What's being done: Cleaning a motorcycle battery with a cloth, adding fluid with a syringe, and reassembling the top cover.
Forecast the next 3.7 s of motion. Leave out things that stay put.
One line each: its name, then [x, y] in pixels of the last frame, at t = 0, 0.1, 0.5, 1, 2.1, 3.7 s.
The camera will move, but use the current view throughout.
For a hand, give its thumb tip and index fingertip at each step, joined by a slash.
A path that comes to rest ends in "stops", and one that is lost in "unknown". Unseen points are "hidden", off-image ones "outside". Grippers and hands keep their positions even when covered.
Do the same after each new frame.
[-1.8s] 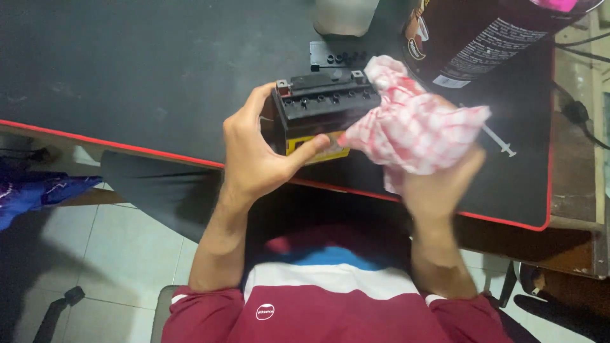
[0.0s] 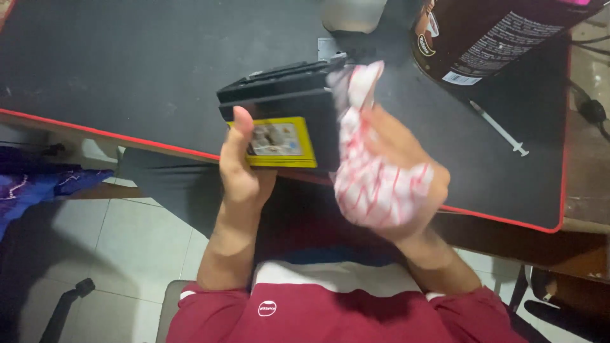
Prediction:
black motorcycle battery: [288, 116] [293, 116] [344, 115] [340, 123] [328, 118] [354, 125]
red and white checkered cloth: [374, 167] [390, 152] [379, 178] [463, 127] [381, 163] [462, 140]
left hand: [241, 112]/[270, 122] [250, 120]/[273, 121] [320, 167]/[277, 87] [336, 172]/[283, 94] [347, 149]/[288, 103] [334, 132]/[323, 99]
right hand: [399, 160]/[365, 92] [425, 147]/[370, 65] [399, 130]/[359, 110] [470, 144]/[408, 133] [371, 155]/[381, 100] [480, 71]/[438, 139]

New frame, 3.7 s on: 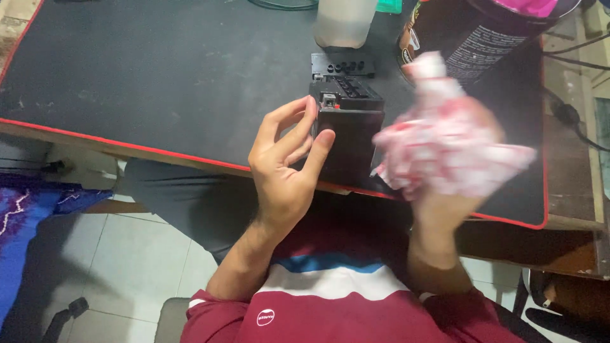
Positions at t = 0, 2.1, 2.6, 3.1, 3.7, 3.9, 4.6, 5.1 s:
black motorcycle battery: [346, 129] [334, 134] [327, 135] [331, 133] [324, 135] [325, 136] [327, 146] [334, 142]
red and white checkered cloth: [446, 143] [466, 149] [381, 157] [472, 139] [371, 162] [383, 164] [387, 170] [419, 147]
left hand: [328, 135]/[318, 106] [345, 161]/[296, 108] [344, 162]/[296, 110] [341, 161]/[294, 109] [339, 158]/[296, 111] [340, 159]/[297, 112] [339, 164]/[298, 117] [341, 163]/[297, 117]
right hand: [458, 80]/[425, 143] [449, 120]/[437, 92] [361, 167]/[359, 132] [563, 148]/[440, 83] [345, 180]/[357, 128] [360, 173]/[367, 133] [357, 197]/[367, 139] [418, 166]/[412, 122]

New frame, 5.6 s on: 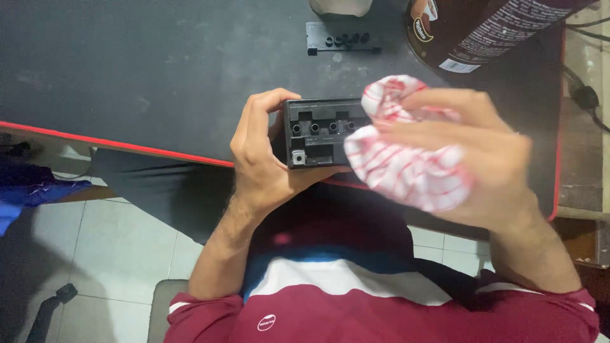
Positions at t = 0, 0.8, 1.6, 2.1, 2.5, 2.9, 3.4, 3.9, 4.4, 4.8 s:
black motorcycle battery: [332, 133] [328, 132] [341, 131] [331, 132] [332, 133] [332, 131] [333, 124] [322, 126] [325, 97] [381, 112]
red and white checkered cloth: [408, 152] [392, 146] [499, 117] [398, 155] [401, 155] [402, 152] [446, 102] [387, 133] [423, 122] [385, 183]
left hand: [348, 160]/[295, 101] [346, 158]/[296, 102] [350, 161]/[294, 101] [346, 156]/[296, 100] [348, 157]/[298, 101] [347, 157]/[296, 99] [344, 158]/[293, 94] [344, 163]/[298, 91] [316, 130]/[287, 81] [375, 180]/[317, 83]
right hand: [392, 156]/[394, 126] [371, 155]/[366, 141] [521, 118]/[494, 90] [371, 200]/[381, 130] [374, 200]/[386, 139] [378, 181]/[383, 133] [458, 98]/[471, 95] [370, 137]/[381, 77] [407, 137]/[349, 123] [452, 123]/[413, 87]

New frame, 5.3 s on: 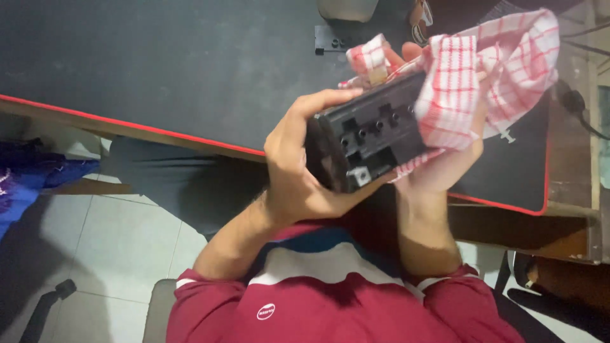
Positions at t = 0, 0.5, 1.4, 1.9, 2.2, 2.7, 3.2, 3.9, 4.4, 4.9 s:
black motorcycle battery: [374, 133] [382, 126] [374, 133] [365, 138] [353, 93] [346, 94] [356, 149] [320, 92] [322, 92] [328, 97]
red and white checkered cloth: [472, 81] [472, 66] [481, 68] [387, 80] [387, 153] [389, 144] [346, 91] [417, 89] [447, 95] [475, 99]
left hand: [391, 167]/[339, 97] [400, 189]/[358, 69] [394, 194]/[348, 70] [382, 176]/[339, 69] [378, 180]/[332, 62] [364, 158]/[329, 64] [374, 173]/[335, 83] [375, 126]/[273, 48] [352, 141]/[271, 56] [357, 140]/[282, 62]
right hand: [476, 92]/[416, 45] [463, 97]/[477, 67] [507, 57]/[492, 27] [384, 88]/[383, 69] [380, 138]/[382, 132] [383, 124]/[380, 121] [367, 91]/[343, 69] [420, 95]/[428, 90] unknown

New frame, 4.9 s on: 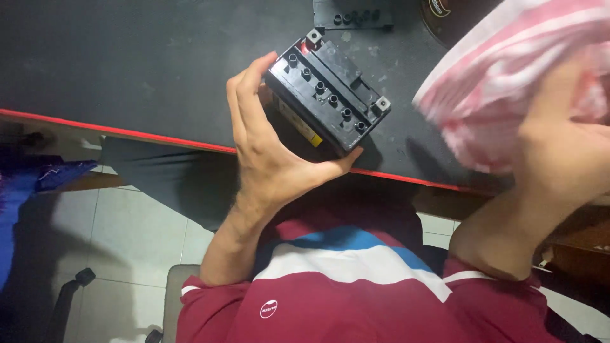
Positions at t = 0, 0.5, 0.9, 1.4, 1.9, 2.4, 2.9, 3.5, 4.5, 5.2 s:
black motorcycle battery: [326, 95] [333, 92] [344, 84] [344, 105] [348, 113] [344, 91] [360, 87] [355, 83] [366, 98] [366, 109]
red and white checkered cloth: [500, 86] [408, 154] [397, 162] [406, 149] [481, 116] [454, 82] [455, 94] [473, 74] [477, 95] [483, 104]
left hand: [361, 142]/[269, 58] [361, 157]/[285, 45] [366, 121]/[319, 16] [358, 127]/[314, 56] [362, 130]/[326, 58] [354, 102]/[306, 29] [363, 101]/[319, 36] [364, 108]/[327, 33] [374, 129]/[344, 33] [137, 162]/[223, 20]
right hand: [580, 50]/[586, 74] [413, 113]/[411, 102] [389, 135]/[394, 128] [417, 111]/[424, 107] [525, 116]/[529, 112] [431, 106]/[424, 106] [413, 122]/[427, 121] [404, 109]/[414, 82] [466, 107]/[469, 91] [588, 166]/[574, 168]

